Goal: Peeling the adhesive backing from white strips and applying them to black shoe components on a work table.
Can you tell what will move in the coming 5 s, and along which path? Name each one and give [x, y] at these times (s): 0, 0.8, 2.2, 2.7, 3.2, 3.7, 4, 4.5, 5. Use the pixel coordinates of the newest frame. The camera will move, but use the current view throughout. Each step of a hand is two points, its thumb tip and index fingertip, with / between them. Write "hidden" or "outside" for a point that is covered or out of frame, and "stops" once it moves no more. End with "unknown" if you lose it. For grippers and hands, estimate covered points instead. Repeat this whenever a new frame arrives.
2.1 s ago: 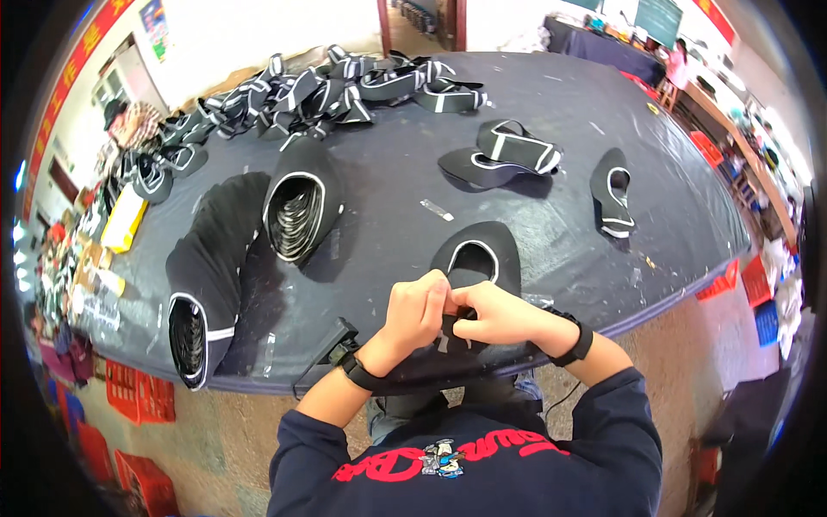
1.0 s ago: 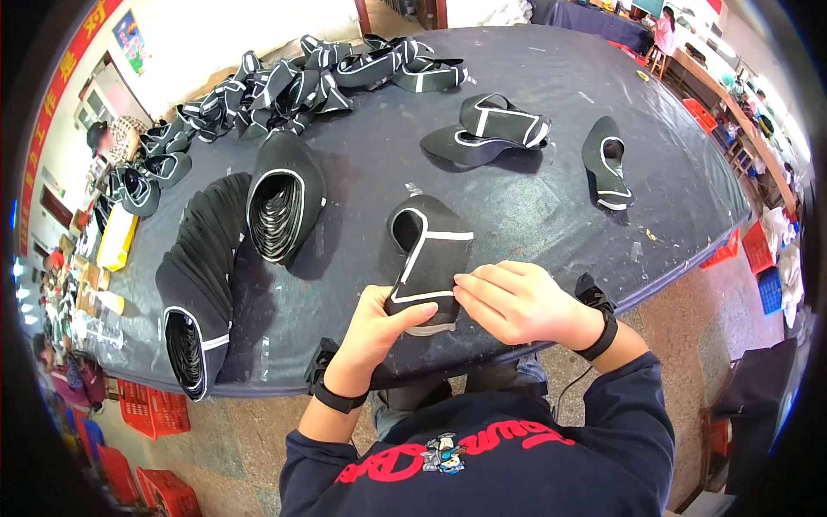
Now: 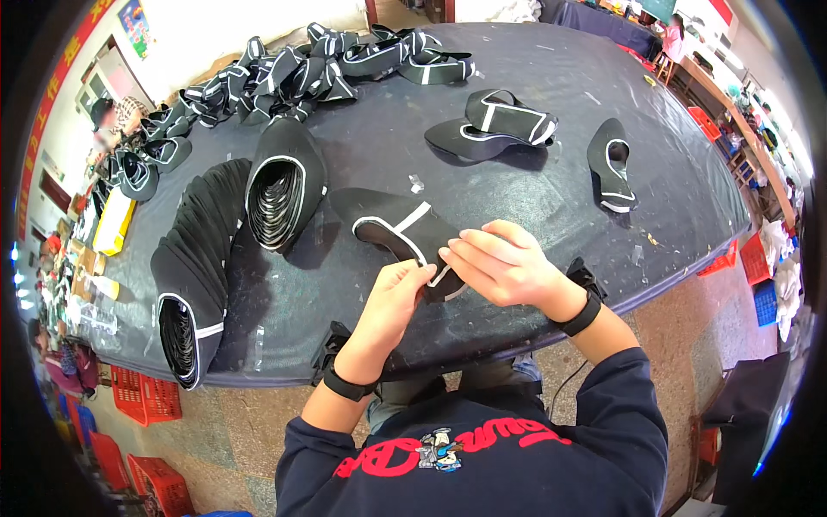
black shoe upper with white trim: [403, 238] [390, 243] [411, 265] [420, 273] [421, 277] [429, 293] [416, 292] [427, 283] [427, 284]
left hand: [429, 261]/[434, 281] [406, 240]/[419, 270] [411, 266]/[370, 217] [398, 268]/[379, 218] [402, 267]/[387, 225] [431, 282]/[398, 231] [437, 283]/[410, 235] [416, 272]/[390, 229] [409, 274]/[391, 227]
right hand: [470, 266]/[455, 251] [444, 288]/[449, 290] [459, 272]/[451, 253] [466, 278]/[459, 260] [461, 278]/[459, 267] [440, 266]/[451, 264] [446, 276]/[456, 266] [477, 261]/[474, 242] [478, 288]/[466, 270]

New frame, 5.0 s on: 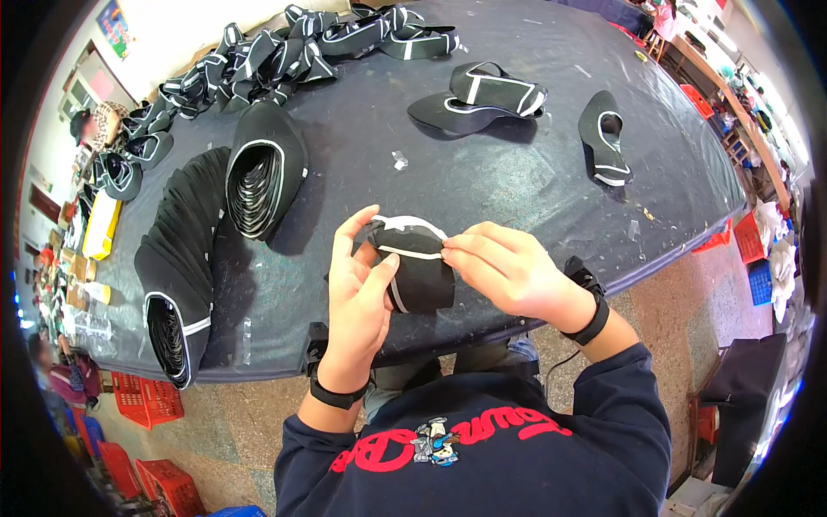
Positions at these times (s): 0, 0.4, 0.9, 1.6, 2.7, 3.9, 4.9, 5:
black shoe upper with white trim: [413, 266] [413, 269] [420, 273] [424, 276] [425, 279] [431, 291] [419, 291] [419, 290]
left hand: [393, 256]/[373, 206] [399, 258]/[375, 206] [398, 266]/[387, 218] [404, 266]/[392, 217] [407, 268]/[393, 220] [432, 286]/[423, 233] [442, 313]/[436, 283] [440, 313]/[434, 285]
right hand: [468, 269]/[454, 250] [470, 271]/[465, 250] [465, 279]/[456, 257] [471, 276]/[466, 259] [476, 283]/[470, 266] [474, 266]/[475, 248] [465, 250]/[461, 238] [470, 256]/[460, 242]

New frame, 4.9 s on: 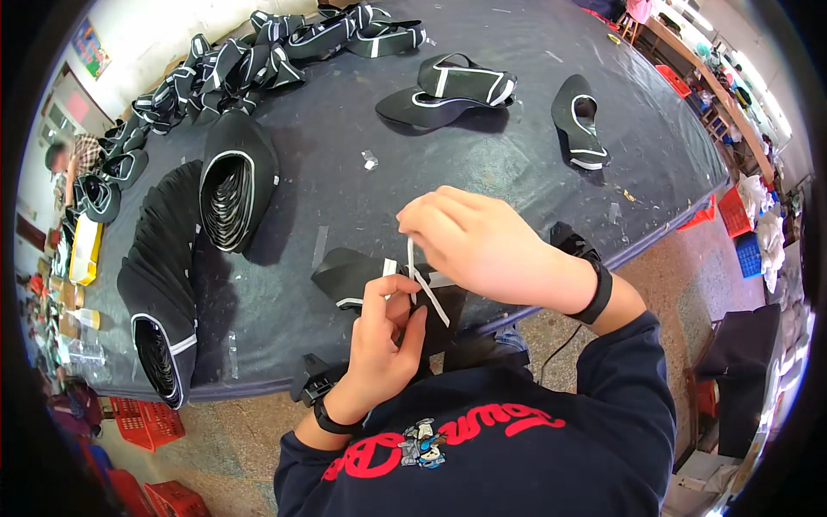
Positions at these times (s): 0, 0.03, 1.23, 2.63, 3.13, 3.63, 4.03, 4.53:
black shoe upper with white trim: [394, 292] [393, 292] [376, 289] [399, 299] [393, 297] [394, 298] [391, 297] [388, 294]
left hand: [420, 313]/[411, 283] [418, 313]/[409, 285] [415, 301]/[411, 258] [400, 292]/[395, 286] [386, 279]/[382, 275] [382, 274]/[380, 273] [372, 260]/[369, 263] [369, 248]/[363, 252]
right hand: [437, 247]/[432, 236] [443, 253]/[430, 240] [453, 329]/[425, 308] [428, 279]/[421, 267] [428, 274]/[417, 256] [427, 266]/[420, 250] [420, 290]/[413, 278] [416, 303]/[404, 280]

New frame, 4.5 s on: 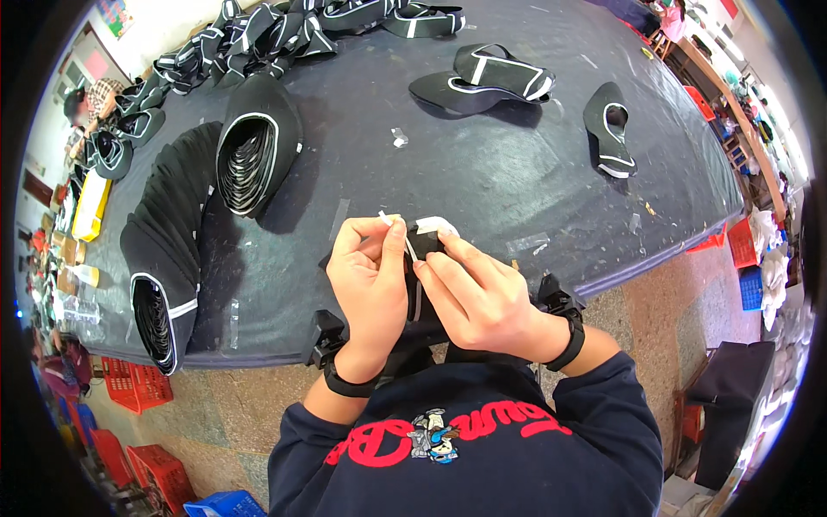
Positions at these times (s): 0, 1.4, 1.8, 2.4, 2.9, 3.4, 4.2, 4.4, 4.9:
black shoe upper with white trim: [413, 274] [431, 279] [432, 280] [429, 274] [420, 276] [426, 278] [439, 302] [436, 310] [437, 270]
left hand: [399, 224]/[392, 227] [429, 236]/[408, 220] [437, 261]/[411, 231] [440, 303]/[432, 259] [441, 309]/[432, 314] [426, 346]/[419, 346] [419, 368]/[399, 361] [410, 362]/[390, 359] [435, 391]/[390, 366]
right hand: [441, 287]/[433, 262] [434, 245]/[435, 227] [433, 241]/[430, 238] [441, 237]/[436, 229] [446, 283]/[440, 277] [459, 331]/[454, 311] [447, 305]/[430, 281] [436, 304]/[425, 312] [420, 374]/[435, 369]

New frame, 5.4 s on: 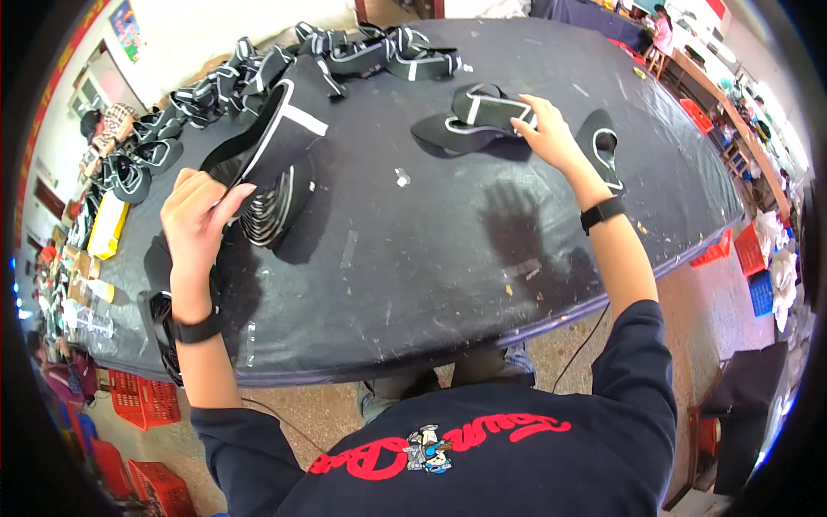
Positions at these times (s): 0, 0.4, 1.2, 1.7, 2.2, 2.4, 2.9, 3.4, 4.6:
black shoe upper with white trim: [269, 136] [250, 228] [275, 182] stops
black shoe upper with white trim: [494, 110] [502, 116] [406, 213] [401, 231] [384, 258] [395, 262] [391, 263] [383, 256] [395, 264]
black shoe upper with white trim: [456, 133] [467, 132] [457, 197] [464, 219] [479, 191] stops
left hand: [256, 195]/[219, 214] [288, 287]/[262, 285] [380, 283]/[358, 235] [427, 303]/[407, 304] [384, 308]/[395, 282] [391, 319]/[403, 296] [411, 294]/[403, 299] [373, 246]/[391, 254] [410, 273]/[387, 231]
right hand: [513, 124]/[521, 97] [516, 123]/[522, 110] [416, 295]/[402, 267] [492, 256]/[482, 247] [465, 283]/[443, 256] [454, 293]/[439, 272] [454, 286]/[448, 269] [435, 316]/[436, 309] [444, 260]/[437, 245]

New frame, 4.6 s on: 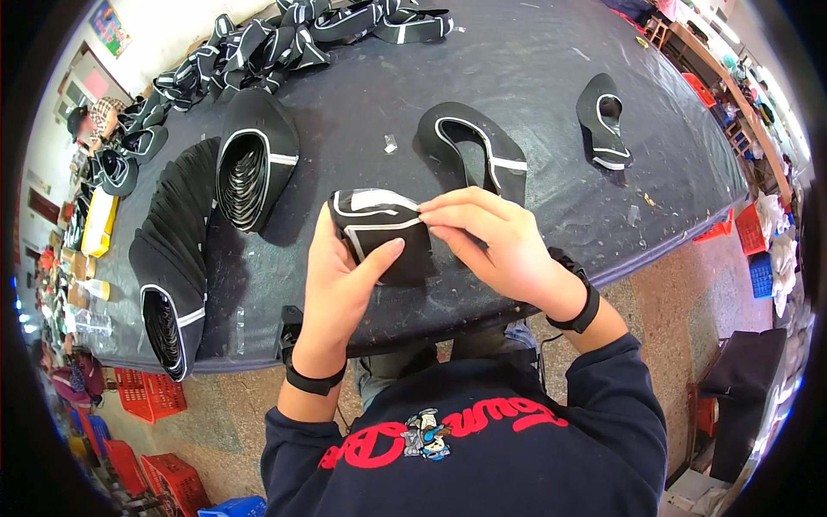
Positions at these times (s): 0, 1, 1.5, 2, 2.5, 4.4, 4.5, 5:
black shoe upper with white trim: [382, 237] [401, 258] [379, 285] [386, 284] [389, 279] [388, 282] [385, 289] [376, 282]
left hand: [403, 245]/[376, 198] [386, 251]/[392, 245] [396, 273]/[404, 259] [405, 278]/[399, 279] [419, 293]/[411, 288] [335, 255]/[337, 240] [334, 264]/[341, 253] [385, 280]/[388, 264]
right hand: [440, 230]/[433, 214] [450, 265]/[450, 248] [439, 293]/[437, 283] [456, 286]/[447, 244] [443, 217]/[439, 194] outside [424, 495]/[412, 496] [425, 318]/[416, 310]

